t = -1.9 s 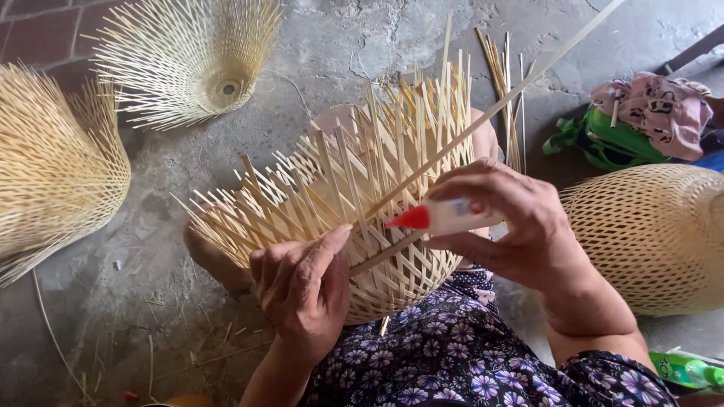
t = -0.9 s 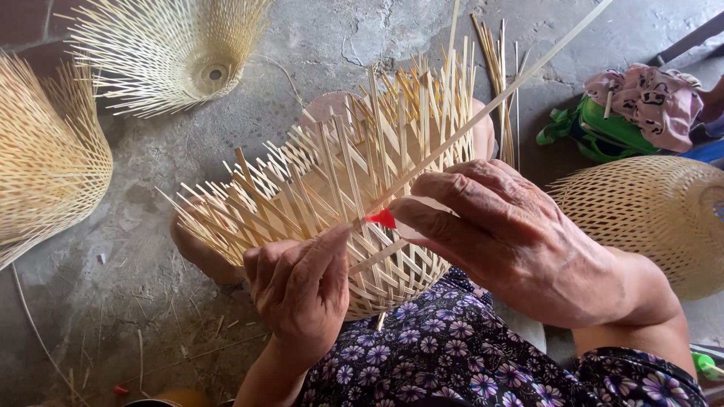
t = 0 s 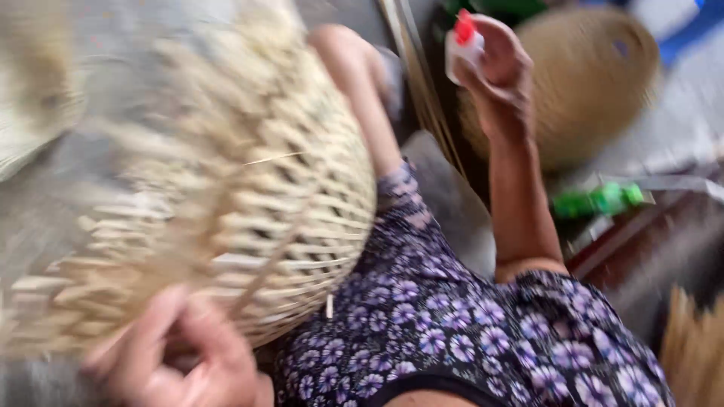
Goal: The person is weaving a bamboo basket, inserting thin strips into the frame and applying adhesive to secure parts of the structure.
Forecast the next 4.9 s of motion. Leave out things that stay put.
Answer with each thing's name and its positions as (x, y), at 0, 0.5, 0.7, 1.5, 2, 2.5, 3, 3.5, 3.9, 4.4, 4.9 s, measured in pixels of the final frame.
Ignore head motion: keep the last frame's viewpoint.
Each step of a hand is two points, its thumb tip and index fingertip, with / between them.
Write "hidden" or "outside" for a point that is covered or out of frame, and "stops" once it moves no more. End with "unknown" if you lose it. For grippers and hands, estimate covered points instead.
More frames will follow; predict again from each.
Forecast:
unfinished woven bamboo basket: (232, 203) (229, 215) (228, 219) (222, 243) (208, 263) (206, 265) (204, 260) (213, 261) (207, 261) (200, 264) (208, 249)
small white glue bottle with red nozzle: (465, 51) (471, 161) (478, 164) hidden hidden hidden hidden hidden hidden hidden hidden
long thin bamboo strip: hidden hidden hidden (304, 104) (326, 76) (336, 80) (368, 53) (373, 50) (388, 78) (404, 101) (331, 32)
right hand: (457, 63)/(470, 22) (467, 153)/(472, 149) (468, 164)/(478, 155) (243, 232)/(199, 209) (257, 244)/(240, 227) (314, 213)/(315, 195) (221, 231)/(184, 181) (194, 253)/(117, 185) (206, 246)/(188, 210) (225, 238)/(234, 216) (257, 169)/(247, 138)

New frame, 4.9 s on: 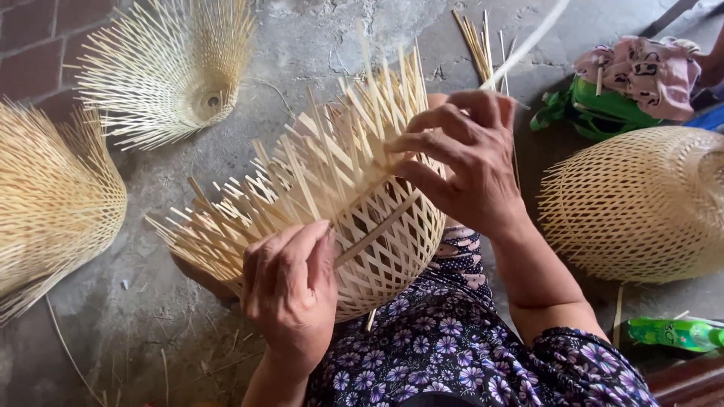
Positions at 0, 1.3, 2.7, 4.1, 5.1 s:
unfinished woven bamboo basket: (336, 206) (331, 212) (318, 210) (317, 216) (328, 197)
long thin bamboo strip: (481, 90) (456, 118) (459, 118) (446, 129) (446, 121)
left hand: (331, 233)/(314, 227) (327, 229)/(308, 224) (328, 239)/(285, 235) (324, 258)/(249, 260) (259, 264)/(213, 242)
right hand: (390, 165)/(396, 141) (329, 197)/(317, 171) (306, 214)/(301, 184) (291, 223)/(292, 199) (433, 144)/(448, 110)

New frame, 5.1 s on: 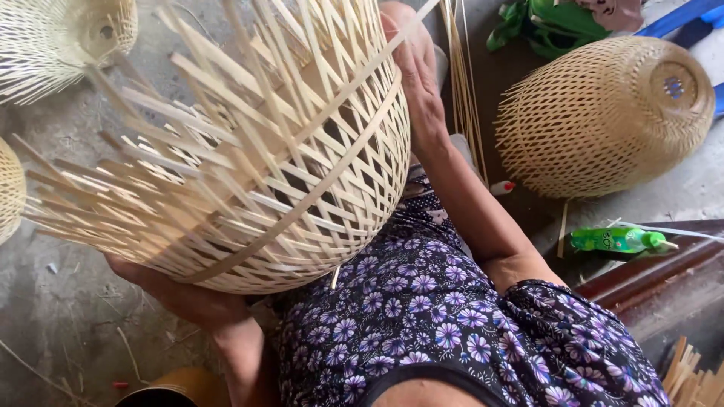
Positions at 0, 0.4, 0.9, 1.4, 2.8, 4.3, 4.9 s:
unfinished woven bamboo basket: (255, 158) (269, 169) (262, 192) (248, 199) (257, 181) (261, 190) (257, 191)
long thin bamboo strip: (390, 47) (414, 54) (444, 37) (458, 75) (450, 31) outside (431, 19)
left hand: (175, 256)/(109, 235) (166, 245)/(90, 254) (246, 220)/(217, 215) (246, 216)/(221, 214) (256, 221)/(195, 215) (248, 229)/(188, 217) (243, 230)/(200, 217)
right hand: (378, 79)/(392, 33) (401, 90)/(392, 43) (293, 157)/(249, 115) (248, 198)/(194, 125) (291, 162)/(306, 141) (317, 129)/(329, 105) (293, 189)/(283, 159)

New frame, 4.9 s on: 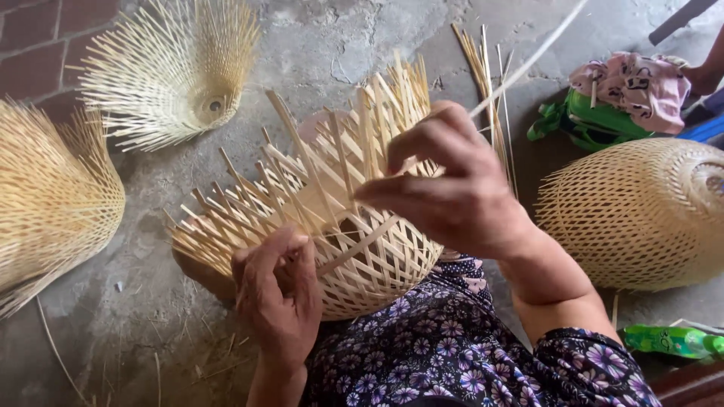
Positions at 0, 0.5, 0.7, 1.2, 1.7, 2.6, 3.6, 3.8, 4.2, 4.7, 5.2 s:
long thin bamboo strip: (475, 111) (456, 123) (469, 116) (465, 117) (441, 125) (426, 132) (481, 102) (482, 128) (470, 108) (431, 177) (452, 174)
left hand: (311, 248)/(286, 231) (316, 243)/(288, 228) (317, 243)/(293, 226) (325, 241)/(290, 227) (328, 236)/(288, 227) (313, 249)/(241, 250) (225, 283)/(207, 251) (219, 271)/(192, 249) (224, 261)/(189, 255) (330, 246)/(311, 239) (330, 242)/(315, 239)
right hand: (363, 214)/(363, 190) (330, 215)/(319, 185) (315, 206)/(327, 174) (310, 219)/(316, 190) (306, 215)/(294, 191) (292, 222)/(298, 207) (462, 122)/(449, 105) (463, 141)/(453, 111) (444, 138)/(459, 103) (342, 223)/(321, 170) (329, 219)/(322, 162)

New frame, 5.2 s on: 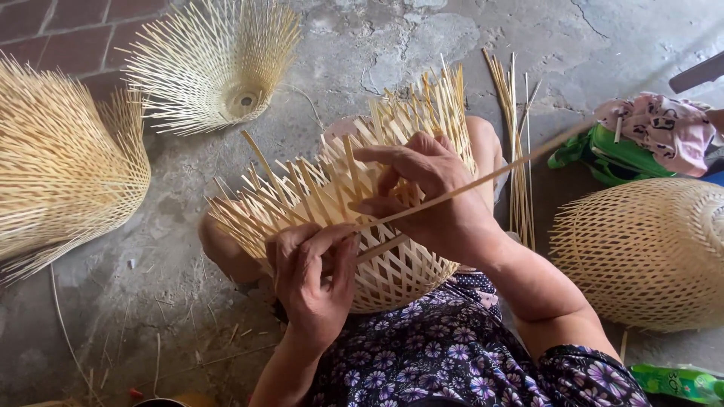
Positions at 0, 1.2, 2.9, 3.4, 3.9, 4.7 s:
unfinished woven bamboo basket: (362, 209) (361, 209) (367, 204) (432, 182) (380, 207) (374, 202)
long thin bamboo strip: (481, 181) (531, 214) (559, 128) (570, 83) (423, 177) (545, 137)
left hand: (356, 235)/(344, 229) (362, 239)/(343, 231) (342, 234)/(338, 213) unknown
right hand: (360, 211)/(362, 157) (342, 208)/(346, 174) (425, 190)/(422, 175) (394, 183)/(399, 144) (383, 211)/(383, 184) (446, 228)/(463, 211)

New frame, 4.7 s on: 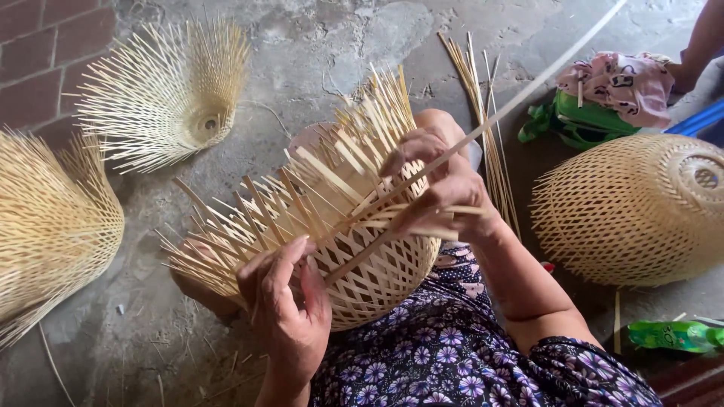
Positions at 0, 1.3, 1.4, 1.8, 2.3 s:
long thin bamboo strip: (481, 129) (428, 124) (432, 123) (428, 122) (425, 121)
left hand: (313, 260)/(296, 240) (346, 250)/(313, 219) (342, 249)/(306, 213) (346, 254)/(312, 219) (352, 250)/(330, 214)
right hand: (400, 235)/(408, 219) (368, 223)/(359, 207) (364, 223)/(357, 207) (368, 224)/(362, 206) (366, 217)/(365, 202)

